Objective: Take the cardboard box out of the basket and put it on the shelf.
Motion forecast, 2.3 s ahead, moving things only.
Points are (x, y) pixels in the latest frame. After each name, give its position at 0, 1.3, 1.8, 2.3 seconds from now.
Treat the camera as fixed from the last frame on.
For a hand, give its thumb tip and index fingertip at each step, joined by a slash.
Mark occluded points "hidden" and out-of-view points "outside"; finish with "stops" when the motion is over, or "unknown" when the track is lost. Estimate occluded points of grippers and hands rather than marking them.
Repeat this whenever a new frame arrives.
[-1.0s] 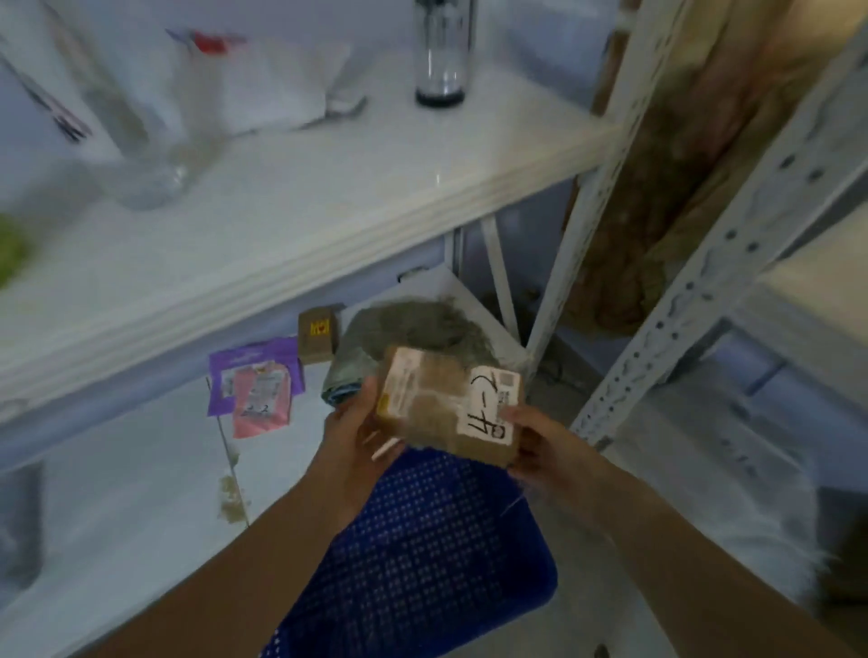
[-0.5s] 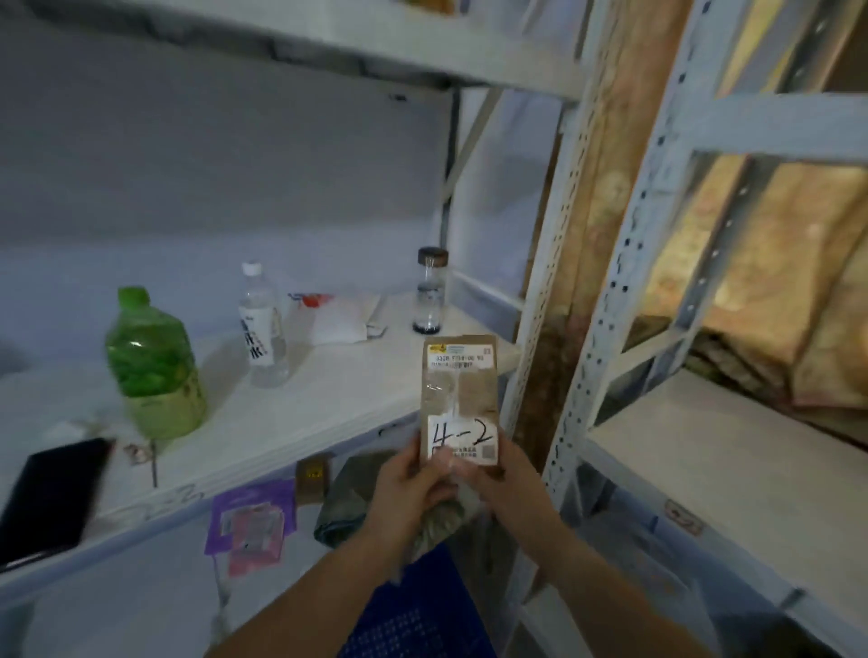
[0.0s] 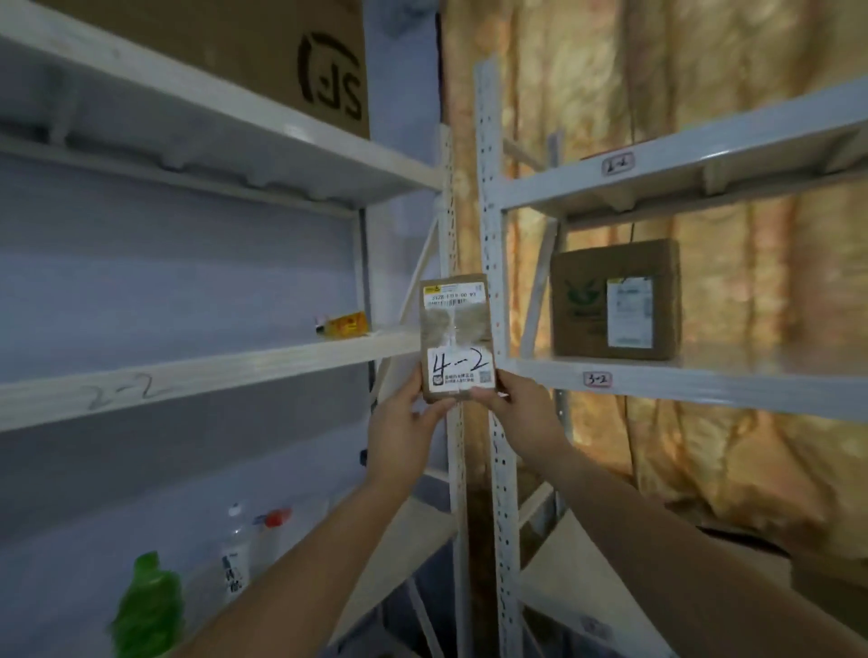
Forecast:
small cardboard box labeled 4-2: (457, 336) (693, 500) (650, 547) (629, 543)
left hand: (452, 395)/(438, 351) (680, 565)/(657, 514) (624, 579)/(623, 557) (599, 571)/(600, 560)
right hand: (471, 386)/(465, 373) (751, 588)/(704, 552) (684, 622)/(664, 574) (658, 618)/(652, 561)

